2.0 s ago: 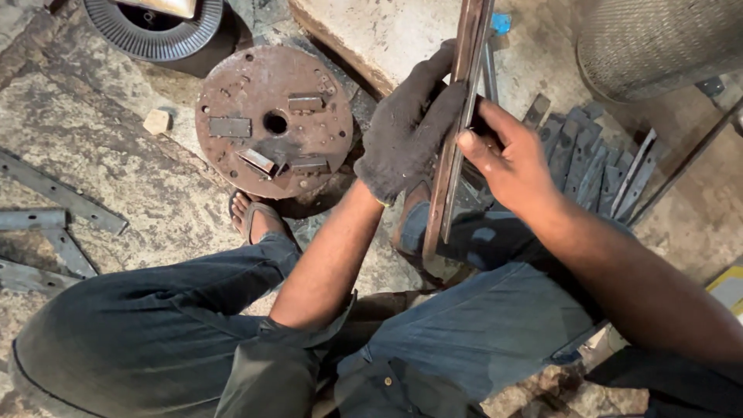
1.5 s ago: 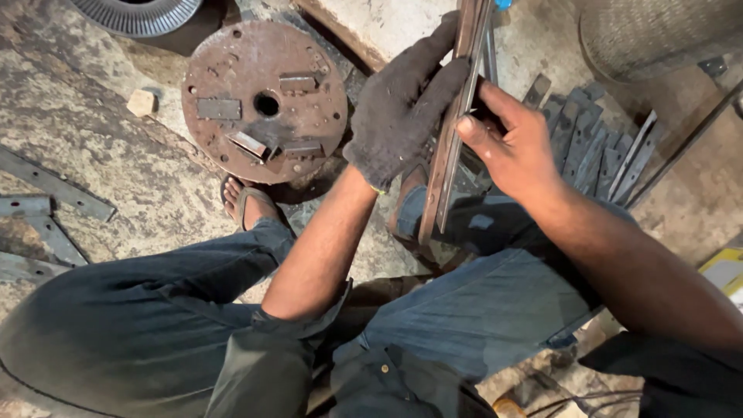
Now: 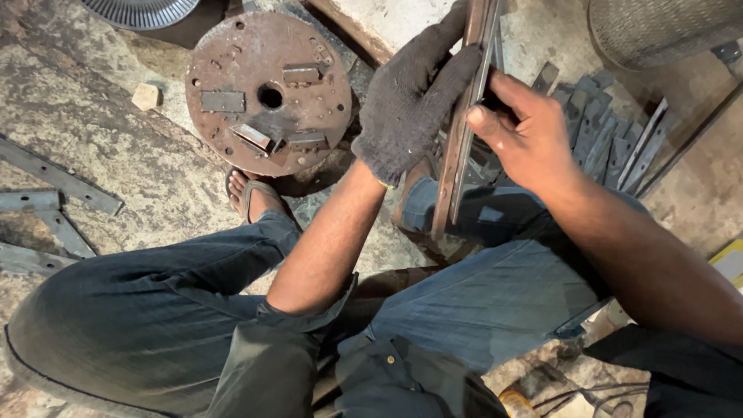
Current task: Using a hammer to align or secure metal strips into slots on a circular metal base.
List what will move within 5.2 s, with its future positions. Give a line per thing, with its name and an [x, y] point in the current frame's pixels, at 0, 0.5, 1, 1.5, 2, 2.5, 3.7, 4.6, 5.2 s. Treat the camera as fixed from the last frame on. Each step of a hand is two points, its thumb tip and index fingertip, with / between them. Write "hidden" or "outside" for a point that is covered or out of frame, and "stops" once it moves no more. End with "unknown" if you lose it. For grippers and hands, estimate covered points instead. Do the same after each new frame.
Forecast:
grey flat metal strip with holes: [479, 75] [528, 69] [496, 82] [490, 84] [488, 89] [486, 95] [417, 93] [428, 82] [425, 82]
rusty brown metal bar: [462, 93] [452, 101] [464, 93] [470, 101] [468, 106] [465, 114] [395, 133] stops
blue-headed hammer with steel handle: [499, 44] [499, 44] hidden hidden hidden hidden hidden [487, 83] [499, 71]
left hand: [473, 60]/[462, 6] [455, 49]/[451, 12] [469, 58]/[464, 12] [482, 64]/[477, 9] [475, 62]/[474, 19] [479, 62]/[478, 28] [401, 117]/[399, 136] [421, 87]/[419, 114] [420, 90]/[412, 114]
right hand: [468, 112]/[467, 76] [504, 77]/[517, 56] [503, 83]/[479, 68] [493, 95]/[473, 89] [491, 99]/[481, 113] [486, 112]/[476, 112] unknown

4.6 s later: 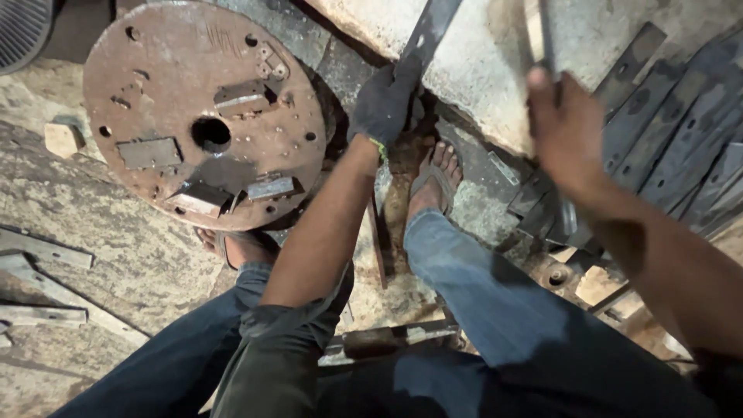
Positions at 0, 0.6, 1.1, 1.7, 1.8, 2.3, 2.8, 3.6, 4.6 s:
grey flat metal strip with holes: [427, 35] [422, 37] [424, 35] [426, 26] [425, 30] [430, 22] [428, 13] [428, 16] [410, 47]
blue-headed hammer with steel handle: [536, 41] [575, 16] outside outside outside outside outside outside outside
left hand: [415, 55]/[418, 89] [413, 61]/[407, 91] [403, 80]/[396, 111] [393, 97]/[381, 118] [392, 100]/[381, 119] [395, 94]/[381, 117] [415, 40]/[387, 69] [414, 44]/[389, 69] [376, 131]/[368, 150]
right hand: [533, 76]/[534, 103] [537, 39]/[556, 54] [542, 22]/[561, 39] outside/[571, 22] outside/[589, 9] outside/[577, 11] [568, 25]/[567, 51] [522, 58]/[529, 83] [522, 37]/[540, 57]

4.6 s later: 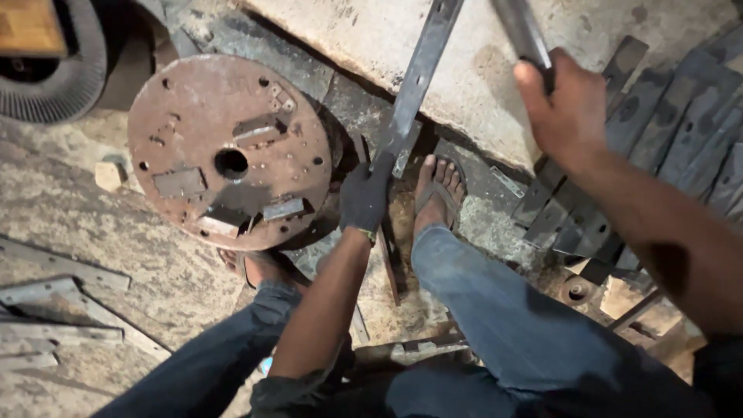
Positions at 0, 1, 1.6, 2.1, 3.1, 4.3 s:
grey flat metal strip with holes: [418, 79] [418, 92] [436, 98] [454, 125] [429, 272] [414, 308]
rusty brown metal bar: [378, 223] [378, 223] [378, 223] [378, 223] outside outside
blue-headed hammer with steel handle: [522, 29] [566, 20] [551, 7] stops
left hand: [389, 154]/[383, 172] [387, 183]/[395, 200] [446, 202]/[431, 209] [376, 201]/[358, 202] [313, 344]/[299, 247] [336, 373]/[304, 262]
right hand: [516, 66]/[539, 82] [553, 43]/[580, 46] [429, 101]/[449, 94] [449, 164]/[433, 130] [433, 332]/[425, 271] [411, 358]/[410, 276]

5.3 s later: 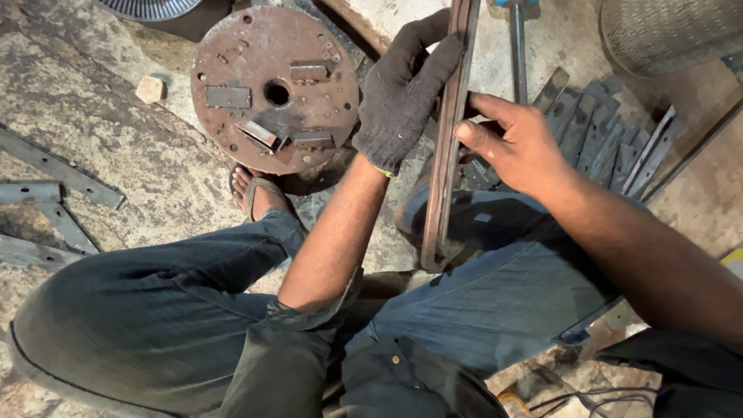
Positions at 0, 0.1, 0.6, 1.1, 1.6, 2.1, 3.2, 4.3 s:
grey flat metal strip with holes: [460, 104] [462, 105] [460, 106] [462, 105] [463, 68] [451, 93] [440, 67] [427, 96]
rusty brown metal bar: [446, 116] [447, 116] [446, 122] [444, 119] [415, 99] [385, 166] stops
blue-headed hammer with steel handle: [518, 44] [518, 44] [518, 44] [518, 44] [518, 44] [518, 44] [507, 30] [483, 52]
left hand: [454, 50]/[448, 18] [453, 50]/[449, 17] [449, 47]/[448, 27] [448, 45]/[446, 35] [418, 91]/[403, 85] [394, 137]/[383, 134] [427, 93]/[418, 112] [408, 128]/[400, 151]
right hand: [459, 132]/[459, 107] [459, 130]/[460, 106] [460, 127]/[461, 95] [458, 126]/[456, 104] [453, 97]/[455, 89] [440, 98]/[464, 93] [496, 70]/[500, 80] [478, 93]/[485, 113]

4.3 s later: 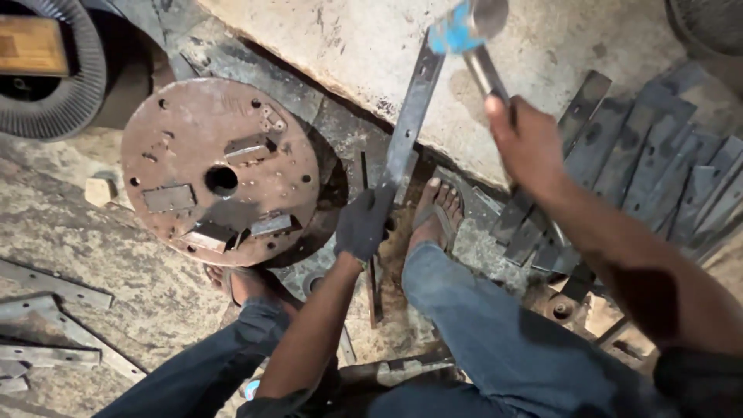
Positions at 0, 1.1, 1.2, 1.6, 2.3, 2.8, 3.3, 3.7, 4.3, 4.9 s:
grey flat metal strip with holes: [409, 122] [412, 113] [419, 105] [427, 93] [408, 142] [406, 149] [416, 160] [417, 203] [423, 208] [474, 176]
blue-headed hammer with steel handle: [478, 64] [493, 91] [481, 98] [485, 105] [473, 93] [507, 45] [512, 70] [491, 47] stops
left hand: [388, 186]/[387, 207] [394, 169]/[389, 195] [396, 166]/[390, 193] [403, 151]/[394, 170] [390, 199]/[388, 223] [385, 215]/[384, 239] [404, 218]/[427, 262] [406, 223]/[427, 263] [417, 206]/[432, 244] [437, 237]/[444, 219]
right hand: [485, 106]/[502, 126] [493, 130]/[513, 135] [487, 135]/[506, 141] [490, 139]/[510, 150] [487, 133]/[512, 151] [508, 82]/[523, 106] [521, 103]/[538, 86] [441, 213]/[465, 179] [440, 161]/[453, 136] [471, 222]/[468, 154]

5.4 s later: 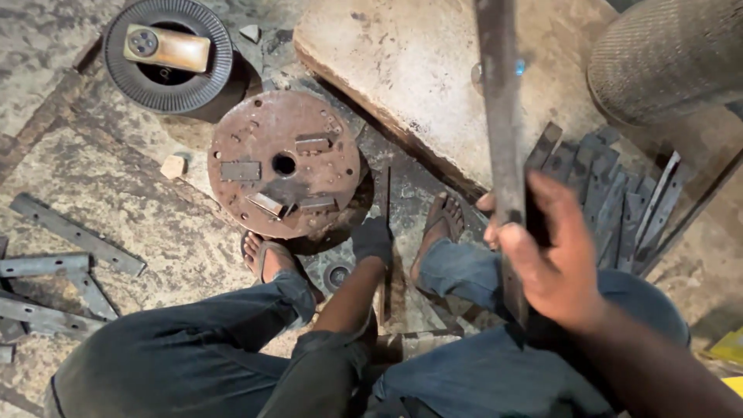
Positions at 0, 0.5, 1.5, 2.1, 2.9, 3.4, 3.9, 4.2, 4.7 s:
grey flat metal strip with holes: [505, 151] [513, 162] [443, 170] [443, 170] [443, 171] [429, 157] [425, 161] [431, 153] [423, 152]
rusty brown metal bar: [385, 244] [424, 189] [431, 175] [434, 174] [386, 237] [370, 271] [370, 271] hidden hidden
blue-headed hammer with steel handle: [506, 93] [506, 93] [506, 93] [506, 93] [506, 93] [506, 93] [496, 142] [484, 126] [455, 112]
left hand: [389, 232]/[382, 230] [426, 193]/[419, 177] [408, 143]/[408, 104] [409, 145]/[408, 106] [377, 224]/[368, 224] [433, 210]/[438, 213] [421, 182]/[421, 192] [430, 165]/[430, 187] [420, 158]/[419, 184]
right hand: [512, 228]/[520, 177] [509, 202]/[520, 159] [445, 207]/[455, 167] [446, 208]/[454, 167] [432, 189]/[449, 166] [437, 173]/[455, 162] [500, 176]/[513, 175] [487, 167]/[494, 185] [463, 165]/[477, 176]

